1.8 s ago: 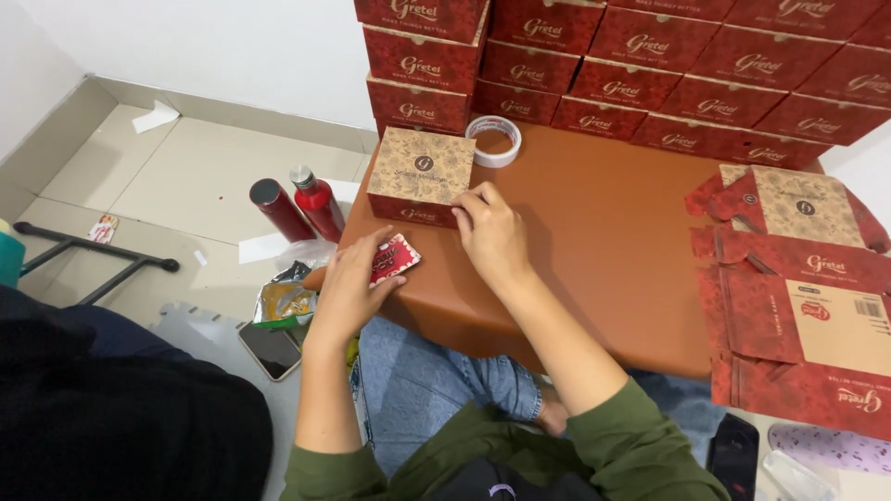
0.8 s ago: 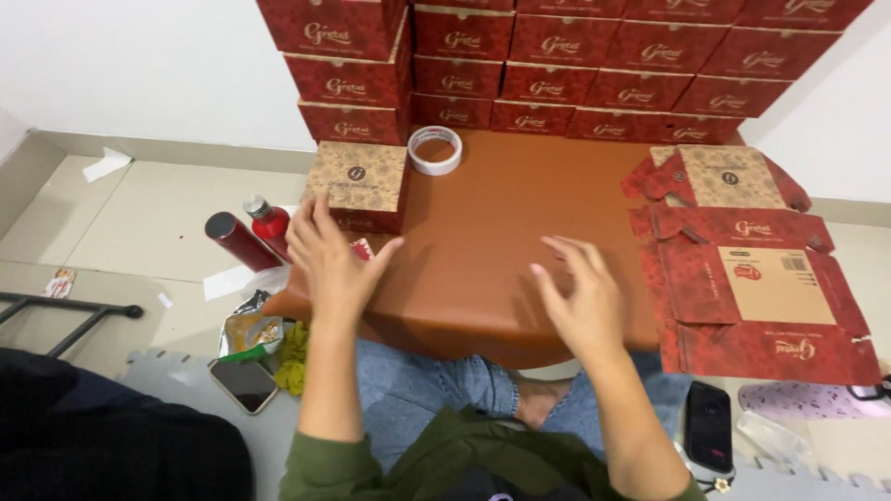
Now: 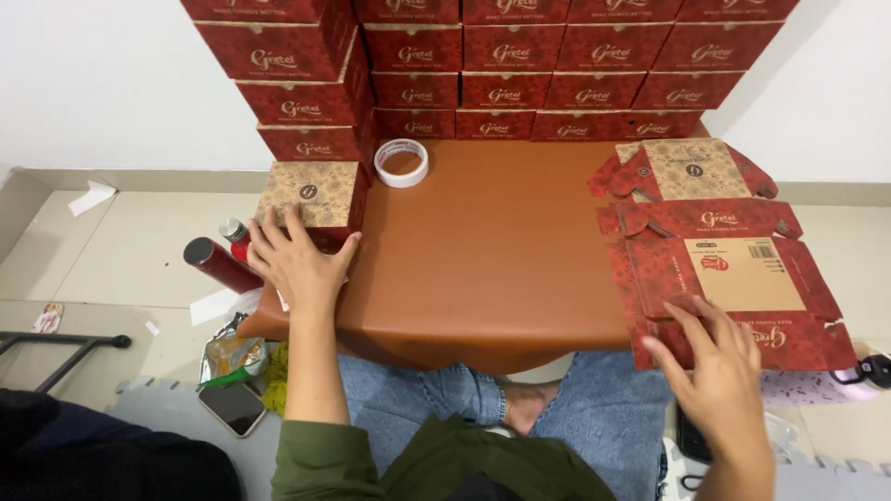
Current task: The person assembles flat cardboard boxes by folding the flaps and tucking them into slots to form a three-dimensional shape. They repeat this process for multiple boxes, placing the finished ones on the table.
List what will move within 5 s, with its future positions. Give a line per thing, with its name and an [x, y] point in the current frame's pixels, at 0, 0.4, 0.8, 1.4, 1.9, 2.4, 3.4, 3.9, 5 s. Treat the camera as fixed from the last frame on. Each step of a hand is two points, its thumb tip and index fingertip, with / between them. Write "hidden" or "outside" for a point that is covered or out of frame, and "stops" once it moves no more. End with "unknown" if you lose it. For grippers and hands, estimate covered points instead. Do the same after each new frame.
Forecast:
foldable red and tan cardboard box blank: [721, 250] [721, 250] [728, 258] [730, 237] [650, 264] [516, 243] [510, 237] [512, 270] [515, 264]
left hand: [356, 236]/[295, 208] [521, 291]/[508, 243] [667, 326]/[651, 253] [669, 327]/[643, 243] [534, 334]/[583, 305] [456, 315]/[458, 314] [450, 286]/[456, 275] [426, 347]/[449, 332] [439, 287]/[422, 256]
right hand: [650, 346]/[666, 308] [660, 371]/[674, 320] [676, 364]/[681, 326] [807, 306]/[803, 288] [748, 299]/[770, 295] [597, 325]/[596, 323] [476, 317]/[492, 275] [594, 365]/[574, 340] [450, 303]/[444, 268]

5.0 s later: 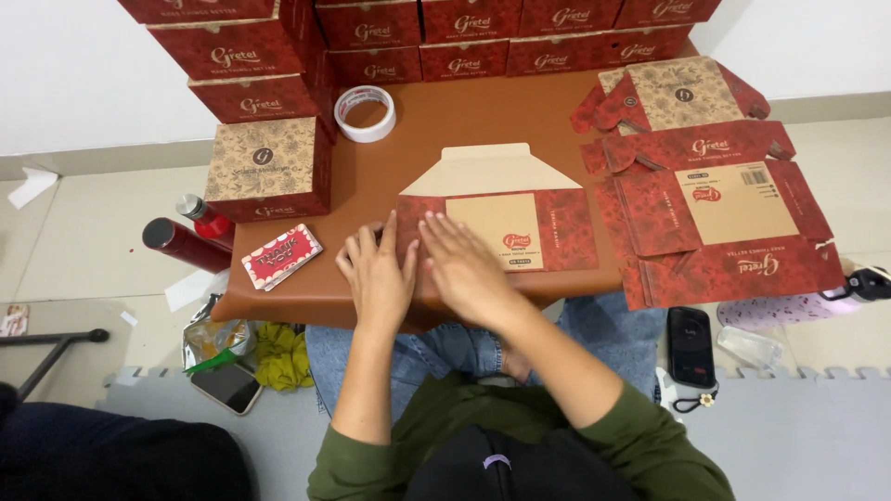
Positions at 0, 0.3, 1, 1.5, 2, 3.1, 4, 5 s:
foldable red and tan cardboard box blank: [494, 216] [491, 219] [502, 216] [494, 212] [484, 213] [494, 219] [473, 223] [489, 203]
left hand: [416, 249]/[394, 218] [414, 237]/[398, 204] [492, 211]/[469, 158] [510, 240]/[490, 199] [510, 239]/[490, 197] [548, 260]/[541, 242] [464, 281]/[439, 228] [488, 326]/[488, 281]
right hand: [429, 265]/[419, 228] [522, 235]/[538, 198] [528, 269]/[583, 220] [519, 259]/[545, 206] [518, 178]/[517, 146] [574, 230]/[583, 231] [473, 247]/[494, 205] [578, 140]/[575, 134]

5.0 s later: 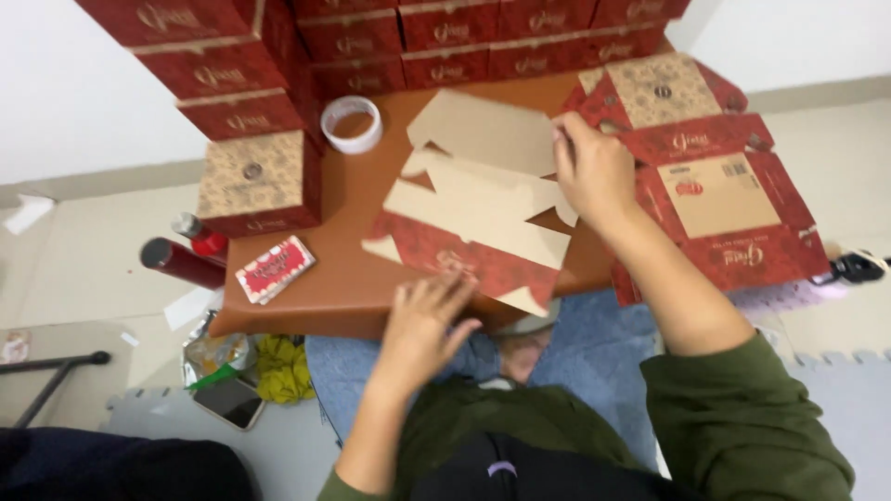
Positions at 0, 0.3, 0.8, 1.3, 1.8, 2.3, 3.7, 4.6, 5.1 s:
foldable red and tan cardboard box blank: [473, 206] [471, 171] [468, 158] [472, 177] stops
left hand: [478, 326]/[476, 282] [519, 304]/[510, 260] [450, 235]/[438, 182] [442, 280]/[456, 279] [441, 285]/[452, 289] [448, 269]/[444, 246] [457, 265]/[391, 237] [459, 268]/[387, 223] [423, 210]/[402, 172]
right hand: [557, 140]/[554, 134] [517, 80]/[511, 73] [550, 209]/[523, 180] [553, 261]/[543, 266] [532, 260]/[522, 255] [522, 257]/[526, 249] [518, 223]/[503, 194] stops

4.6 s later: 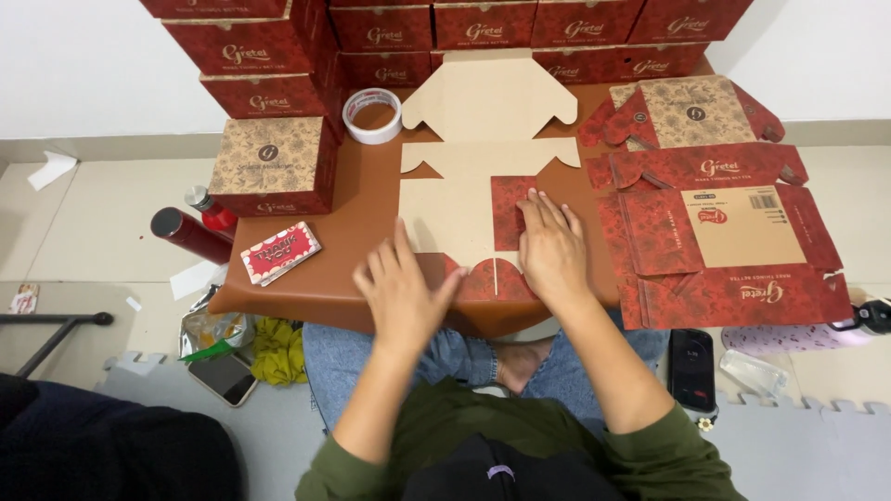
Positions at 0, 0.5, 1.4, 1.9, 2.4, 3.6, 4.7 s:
foldable red and tan cardboard box blank: [490, 184] [488, 183] [493, 225] [491, 224] [493, 224] [496, 222] [509, 212]
left hand: [465, 276]/[397, 223] [436, 212]/[419, 172] [466, 250]/[454, 224] [461, 234]/[436, 208] [460, 224]/[453, 204] [457, 199]/[463, 186] [456, 159]/[460, 141]
right hand: [531, 235]/[520, 208] [530, 235]/[518, 209] [521, 270]/[522, 243] [511, 242]/[520, 211] [511, 232]/[560, 188] [518, 183]/[530, 152] [537, 132]/[529, 101]

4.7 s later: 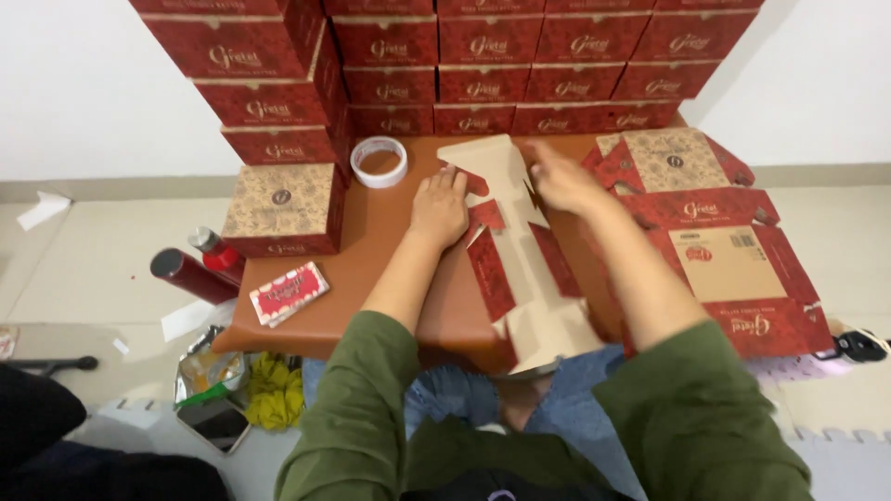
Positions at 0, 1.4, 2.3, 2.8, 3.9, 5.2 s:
foldable red and tan cardboard box blank: [511, 248] [478, 279] [480, 276] [475, 275] [492, 257] [484, 244]
left hand: [459, 199]/[462, 182] [511, 324]/[510, 321] [507, 317]/[509, 316] [543, 346]/[544, 323] [472, 359]/[465, 353] [481, 312]/[477, 312]
right hand: [536, 174]/[527, 147] [574, 341]/[571, 343] [572, 342]/[574, 339] [595, 319]/[573, 307] [497, 303]/[484, 283] [527, 279]/[522, 277]

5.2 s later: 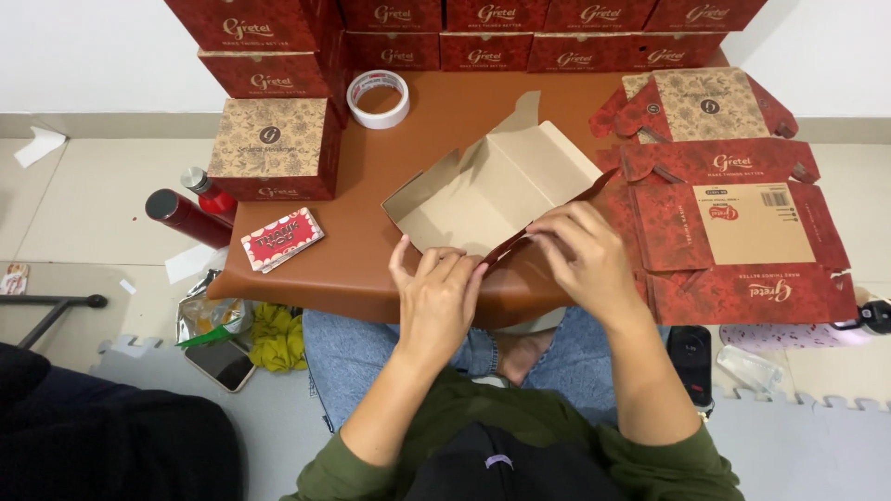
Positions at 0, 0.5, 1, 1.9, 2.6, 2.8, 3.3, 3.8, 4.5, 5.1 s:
foldable red and tan cardboard box blank: [490, 195] [485, 196] [495, 211] [494, 207] [503, 210] [502, 207] [502, 210] [502, 210] [506, 204] [517, 200]
red and white thank-you card: [281, 238] [281, 238] [281, 238] [281, 238] [277, 238] [280, 237] [282, 225] [502, 214] stops
left hand: [482, 267]/[478, 267] [514, 286]/[501, 268] [447, 255]/[479, 244] [461, 237]/[467, 240] [291, 251]/[284, 234] [289, 251]/[288, 245] [274, 242]/[281, 235] [482, 224]/[479, 226] [438, 143]/[399, 116] [450, 204]/[434, 158]
right hand: [534, 234]/[529, 232] [530, 257]/[515, 260] [498, 308]/[508, 269] [495, 286]/[482, 277] [510, 290]/[504, 273] [493, 293]/[485, 279] [498, 289]/[499, 261] [525, 216]/[537, 231] [537, 122]/[556, 98] [587, 203]/[608, 157]

